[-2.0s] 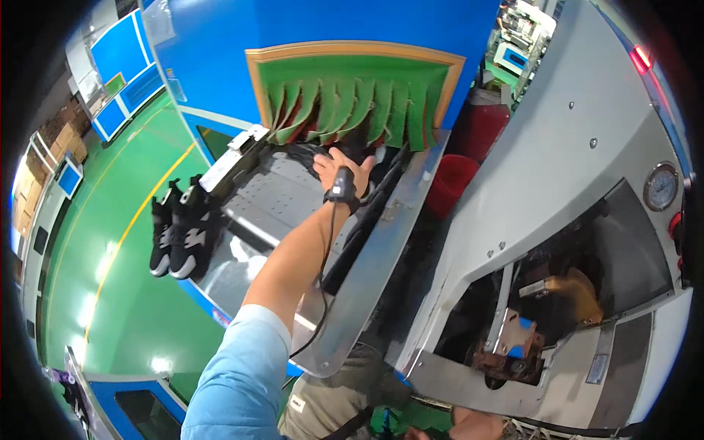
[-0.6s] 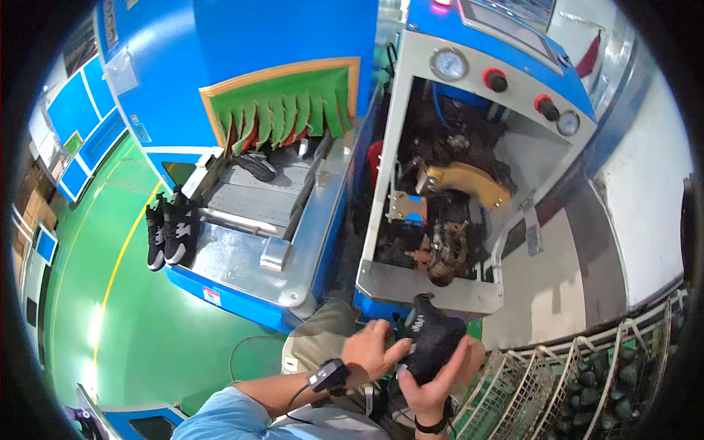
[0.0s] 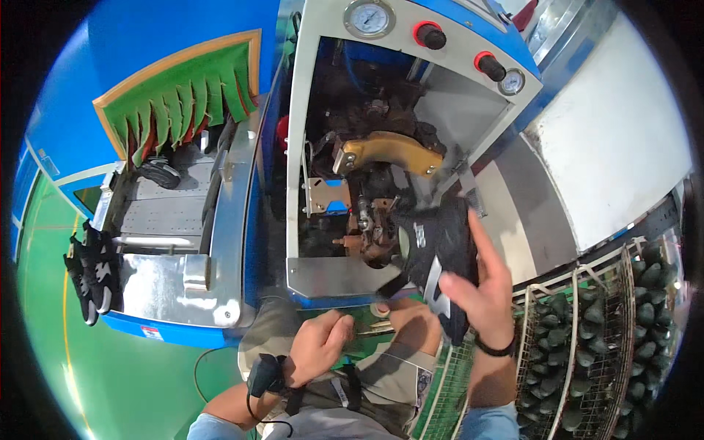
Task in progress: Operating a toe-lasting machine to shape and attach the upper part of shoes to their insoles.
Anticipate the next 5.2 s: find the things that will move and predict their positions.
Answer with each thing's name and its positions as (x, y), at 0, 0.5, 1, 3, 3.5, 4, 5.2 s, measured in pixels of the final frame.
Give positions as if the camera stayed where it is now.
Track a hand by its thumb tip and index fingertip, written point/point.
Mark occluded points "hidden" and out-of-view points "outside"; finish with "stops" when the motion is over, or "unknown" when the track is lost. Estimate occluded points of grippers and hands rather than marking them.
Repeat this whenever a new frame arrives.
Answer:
black sneaker with white markings: (442, 255) (423, 194) (428, 173) (279, 321) (126, 245) stops
black sneaker with white markings and strap: (160, 173) (160, 173) (160, 173) (160, 173) (160, 173) (170, 170) (452, 291)
left hand: (351, 327)/(344, 335) (350, 350)/(344, 352) (365, 346)/(357, 346) (242, 348)/(237, 320) (127, 263)/(114, 247) (171, 189)/(170, 191) (378, 390)/(363, 396)
right hand: (448, 273)/(465, 211) (401, 178)/(417, 136) (409, 177)/(443, 117) (534, 427)/(546, 423) (418, 334)/(416, 327) (379, 328)/(379, 323) (459, 303)/(466, 246)

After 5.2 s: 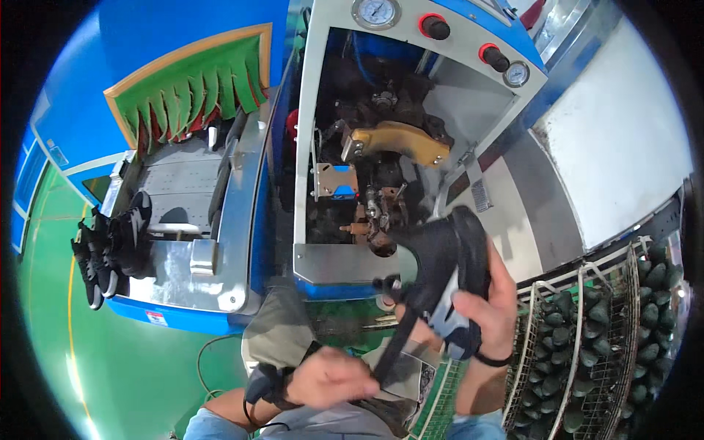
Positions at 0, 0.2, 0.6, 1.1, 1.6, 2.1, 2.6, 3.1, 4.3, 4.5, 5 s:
black sneaker with white markings and strap: (449, 275) (443, 207) (410, 182) (418, 175) (381, 343) (371, 354) (378, 355) (236, 290) hidden hidden hidden
black sneaker with grey stripe and logo: (215, 133) (215, 133) (215, 133) (215, 133) (215, 133) (215, 133) (215, 133) (215, 133) (215, 133) (215, 133) (207, 161)
green shoe last: hidden hidden hidden hidden (420, 207) (433, 221) outside hidden hidden hidden hidden
left hand: (374, 378)/(360, 384) (368, 288)/(368, 305) (360, 252)/(366, 265) (389, 288)/(392, 293) (373, 310)/(397, 318) (334, 344)/(331, 331) (349, 340)/(344, 332) (171, 279)/(181, 265) unknown
right hand: (457, 290)/(465, 234) (446, 215)/(462, 164) (413, 177)/(419, 134) (421, 175)/(437, 119) (421, 363)/(435, 317) (435, 276)/(462, 231) outside outside (322, 321)/(321, 312) (329, 320)/(328, 311) (366, 347)/(366, 341)

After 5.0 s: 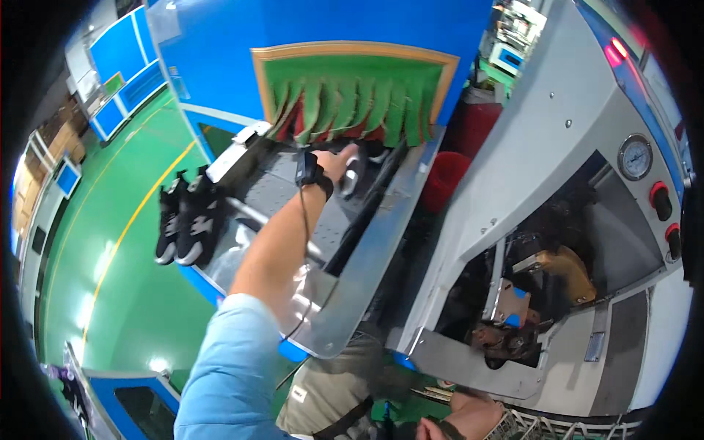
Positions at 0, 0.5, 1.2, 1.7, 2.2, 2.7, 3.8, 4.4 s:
black sneaker with grey stripe and logo: (352, 173) (326, 242) (479, 435) (580, 354) (565, 334) (498, 418) (564, 333) (565, 326)
green shoe last: hidden hidden (475, 402) (479, 397) (482, 392) (485, 387) hidden hidden
left hand: (355, 157)/(328, 162) (313, 252)/(334, 247) (439, 435)/(431, 437) (440, 423)/(429, 419) (427, 413)/(417, 411) (469, 402)/(464, 388) (429, 415)/(427, 414) (445, 429)/(442, 423)
right hand: (421, 427)/(423, 420) (404, 420)/(431, 385) outside/(511, 399) (587, 354)/(614, 299) (562, 332)/(592, 284) (514, 429)/(521, 378) (560, 313)/(580, 268) (564, 329)/(616, 281)

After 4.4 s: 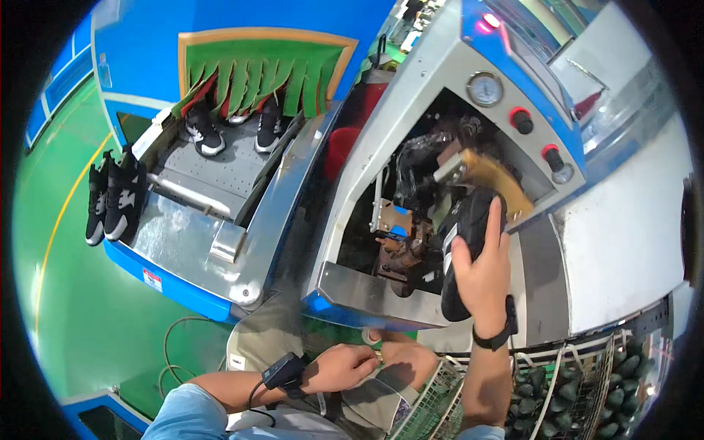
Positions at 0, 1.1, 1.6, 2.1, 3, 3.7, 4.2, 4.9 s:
black sneaker with grey stripe and logo: (464, 247) (346, 378) (344, 372) (159, 182) (159, 193) stops
black sneaker with white markings and strap: (205, 132) hidden hidden hidden (228, 147) (377, 393) (481, 272) (470, 245)
green shoe last: hidden (481, 384) outside hidden hidden hidden hidden hidden
green shoe last: hidden hidden hidden hidden hidden (350, 362) (456, 241) (456, 256)
left hand: (378, 364)/(374, 360) (336, 365)/(338, 354) (344, 370)/(347, 355) (145, 199)/(147, 185) (232, 157)/(229, 154) (343, 399)/(349, 373) (406, 311)/(399, 326) (402, 308)/(404, 320)
right hand: (461, 247)/(503, 200) (450, 418)/(486, 401) outside outside (386, 354)/(387, 346) (384, 382)/(368, 366) (481, 273)/(502, 235) (467, 235)/(491, 196)

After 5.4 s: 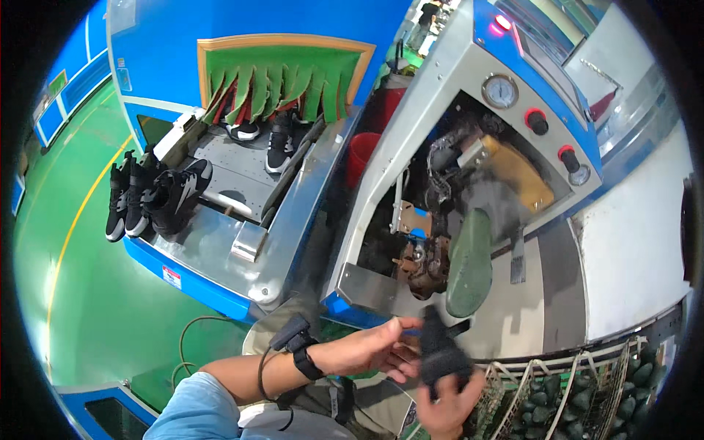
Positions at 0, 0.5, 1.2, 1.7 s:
black sneaker with white markings and strap: (442, 354) (368, 387) (381, 387) (268, 299)
green shoe last: (470, 264) (475, 256) outside hidden
left hand: (405, 324)/(427, 336) (370, 371)/(362, 365) (381, 376)/(377, 367) (232, 286)/(234, 270)
right hand: (435, 376)/(469, 352) (466, 258)/(460, 243) outside outside

